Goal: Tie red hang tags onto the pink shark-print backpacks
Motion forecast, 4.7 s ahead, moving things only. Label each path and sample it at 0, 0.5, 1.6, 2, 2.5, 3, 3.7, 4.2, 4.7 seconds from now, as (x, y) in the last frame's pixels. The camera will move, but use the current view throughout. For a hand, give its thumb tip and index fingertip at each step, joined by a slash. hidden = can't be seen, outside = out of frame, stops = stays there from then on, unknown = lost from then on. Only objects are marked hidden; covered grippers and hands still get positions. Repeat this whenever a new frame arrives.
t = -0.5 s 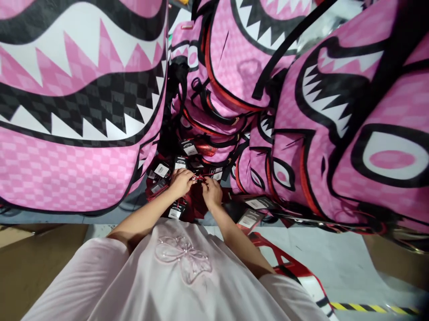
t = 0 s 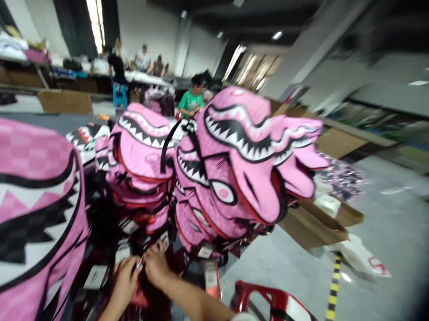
bunch of red hang tags: (134, 287) (136, 260) (129, 286) stops
red hang tag with white label: hidden hidden (141, 256) (132, 205) (138, 215) (133, 221) (127, 239) (122, 219) (126, 221)
left hand: (138, 264)/(144, 260) (142, 262)/(146, 257) (135, 235)/(142, 233) (117, 195)/(122, 195) (114, 201)/(122, 197) (121, 204)/(129, 202) (119, 207)/(121, 201) (115, 211)/(122, 208) (123, 206)/(127, 207)
right hand: (146, 258)/(142, 259) (157, 240)/(146, 243) (139, 239)/(138, 243) (137, 189)/(136, 186) (147, 210)/(145, 205) (133, 206)/(134, 202) (128, 190)/(133, 191) (125, 198)/(122, 201) (126, 200)/(126, 202)

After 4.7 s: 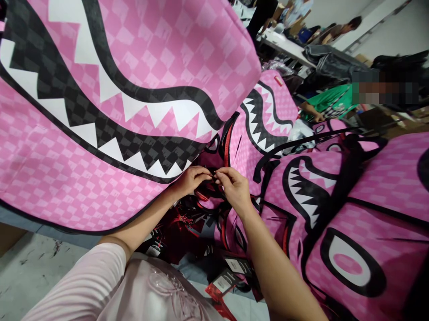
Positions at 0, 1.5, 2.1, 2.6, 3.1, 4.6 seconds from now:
left hand: (212, 176)/(213, 178) (202, 182)/(205, 183) (208, 174)/(210, 176) (215, 170)/(214, 171) (216, 175)/(217, 176) (209, 179)/(209, 180)
right hand: (219, 173)/(215, 174) (209, 179)/(208, 180) (218, 175)/(213, 178) (227, 171)/(223, 174) (222, 175)/(217, 180) (215, 178)/(213, 183)

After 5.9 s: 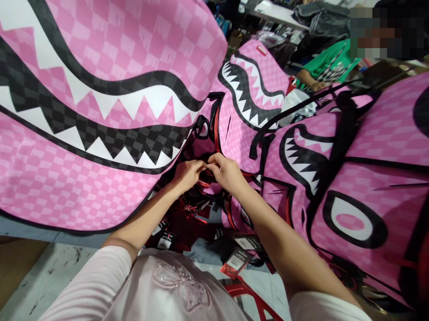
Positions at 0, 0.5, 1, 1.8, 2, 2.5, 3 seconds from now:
bunch of red hang tags: (184, 221) (184, 221) (184, 221) (176, 222) (177, 226) (170, 293) outside
red hang tag with white label: (204, 177) (205, 176) (206, 176) (192, 173) stops
left hand: (204, 168)/(207, 169) (204, 169)/(206, 169) (203, 168)/(204, 169) (189, 215)/(188, 202) (186, 210)/(188, 209) (141, 268)/(149, 264) outside
right hand: (209, 164)/(208, 164) (208, 164)/(207, 164) (208, 165)/(208, 165) (215, 211)/(215, 206) (210, 234)/(209, 228) (215, 238)/(211, 232) (165, 233)/(166, 229)

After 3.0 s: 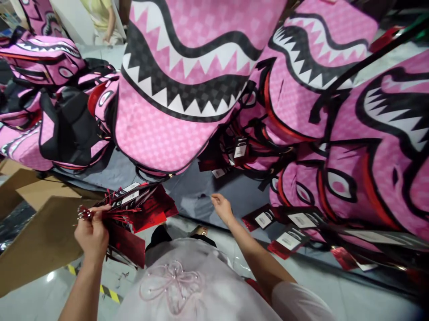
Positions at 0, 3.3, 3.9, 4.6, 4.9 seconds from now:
bunch of red hang tags: (127, 217) (133, 173) (134, 167) (132, 163) (136, 166)
left hand: (100, 210)/(104, 209) (141, 159)/(141, 161) (145, 160)/(146, 162) (133, 154)/(139, 156) (141, 158)/(141, 160)
right hand: (212, 197)/(212, 196) (216, 206)/(218, 211) (150, 195)/(151, 197) (146, 174)/(147, 175) (142, 166)/(145, 164)

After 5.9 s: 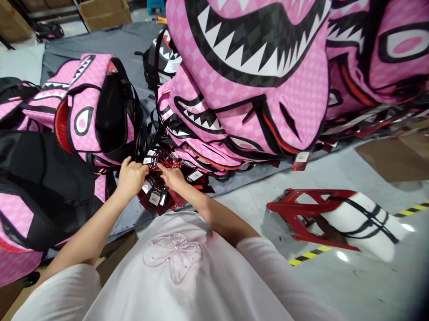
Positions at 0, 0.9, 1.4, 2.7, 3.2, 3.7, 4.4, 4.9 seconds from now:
red hang tag with white label: hidden (196, 202) (203, 197) (209, 198) (207, 199) (206, 198) (206, 198) (209, 199)
left hand: (145, 172)/(146, 175) (198, 180)/(201, 180) (205, 189)/(207, 179) (209, 182)/(212, 182) stops
right hand: (165, 175)/(162, 167) (213, 183)/(210, 175) unknown

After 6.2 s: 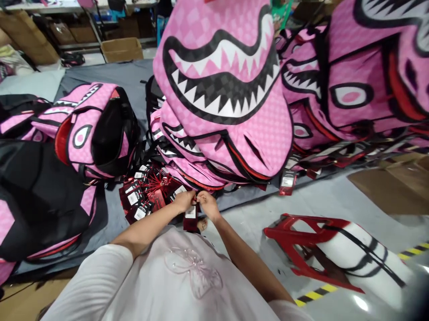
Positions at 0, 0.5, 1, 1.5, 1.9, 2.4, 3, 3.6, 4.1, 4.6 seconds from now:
red hang tag with white label: hidden hidden hidden hidden hidden hidden hidden (179, 209) (194, 211) (203, 214)
left hand: (193, 201)/(194, 200) (191, 200)/(192, 199) (188, 199)/(191, 198) (187, 200)/(189, 201) (178, 196)/(181, 195) (148, 191)/(151, 191) (146, 191)/(149, 192) (190, 189)/(192, 188) (209, 197)/(210, 191) (211, 196)/(209, 195)
right hand: (198, 198)/(197, 198) (195, 196)/(196, 197) (192, 194)/(194, 196) (192, 194)/(195, 197) (192, 195)/(192, 195) (160, 192)/(156, 187) (175, 191)/(172, 185) (215, 196)/(214, 190) (223, 194)/(219, 193) (226, 192)/(223, 191)

